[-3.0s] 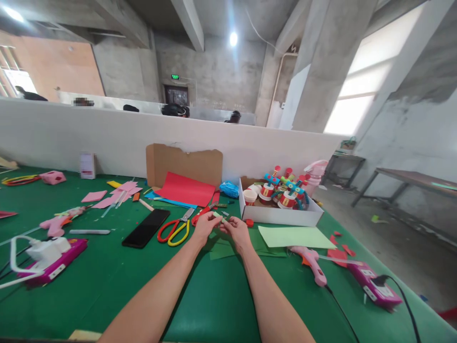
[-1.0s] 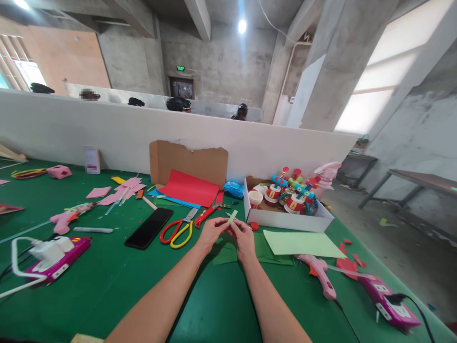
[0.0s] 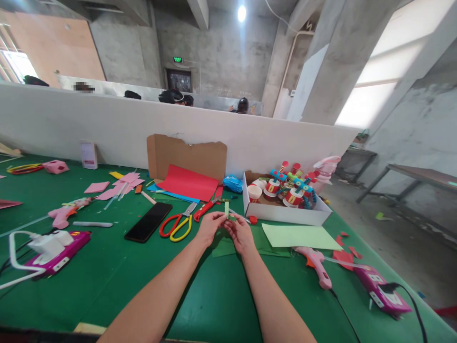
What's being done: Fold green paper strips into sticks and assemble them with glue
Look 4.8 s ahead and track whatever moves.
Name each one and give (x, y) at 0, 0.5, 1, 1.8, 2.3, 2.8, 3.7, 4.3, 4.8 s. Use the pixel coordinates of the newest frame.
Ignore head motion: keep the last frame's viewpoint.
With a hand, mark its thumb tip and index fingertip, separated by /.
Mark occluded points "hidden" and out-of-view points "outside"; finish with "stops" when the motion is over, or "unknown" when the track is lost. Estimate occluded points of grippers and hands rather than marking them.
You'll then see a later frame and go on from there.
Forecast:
light green folded paper strip: (226, 210) (228, 210) (229, 209) (229, 211) (230, 210) (229, 211) (235, 215) (236, 217) (235, 219)

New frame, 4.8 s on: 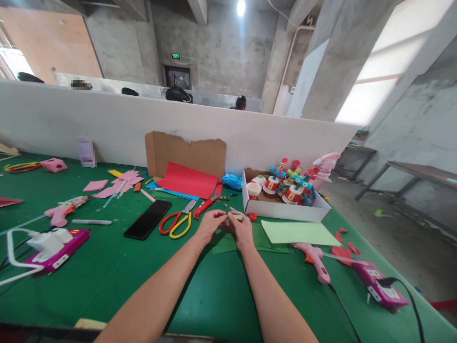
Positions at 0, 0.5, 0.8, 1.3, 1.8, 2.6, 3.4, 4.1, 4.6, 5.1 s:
light green folded paper strip: (235, 216) (230, 215) (235, 214) (232, 216) (235, 215) (233, 215) (231, 216) (225, 214) (223, 214) (221, 213)

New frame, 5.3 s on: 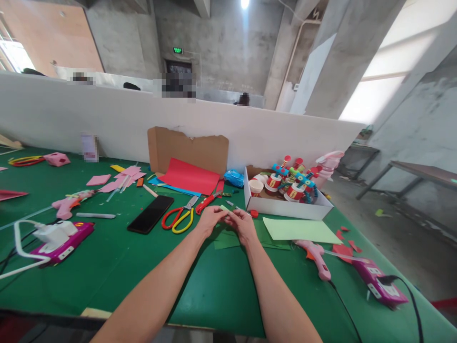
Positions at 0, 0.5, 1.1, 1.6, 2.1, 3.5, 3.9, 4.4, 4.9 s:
right hand: (228, 212)/(232, 213) (228, 211)/(231, 213) (228, 211)/(230, 210) (229, 210)/(231, 210) (240, 204)/(240, 208) (235, 207)/(237, 210) (231, 210)/(233, 210) stops

